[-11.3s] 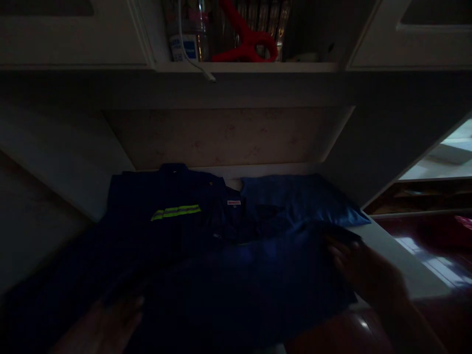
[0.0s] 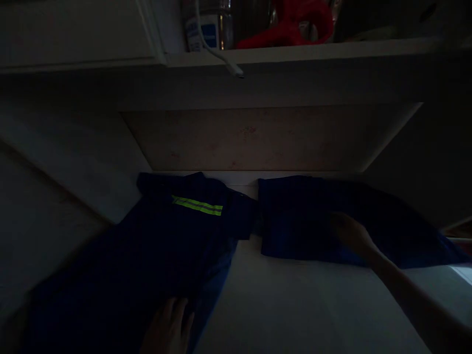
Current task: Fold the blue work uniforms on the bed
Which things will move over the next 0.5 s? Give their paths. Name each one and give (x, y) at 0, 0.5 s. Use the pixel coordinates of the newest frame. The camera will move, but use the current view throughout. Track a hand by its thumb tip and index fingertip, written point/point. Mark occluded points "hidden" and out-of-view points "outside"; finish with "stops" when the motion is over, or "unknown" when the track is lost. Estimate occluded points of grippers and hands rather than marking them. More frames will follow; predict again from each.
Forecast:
navy work shirt with reflective stripes: (151, 265) (132, 276)
left hand: (187, 311)/(188, 300) (160, 318)/(169, 323)

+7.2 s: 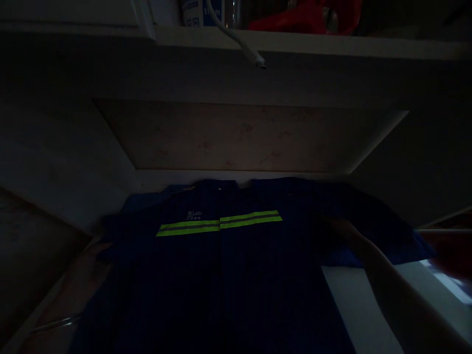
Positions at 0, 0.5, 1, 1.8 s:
navy work shirt with reflective stripes: (220, 270) (230, 261) (237, 257) (234, 258)

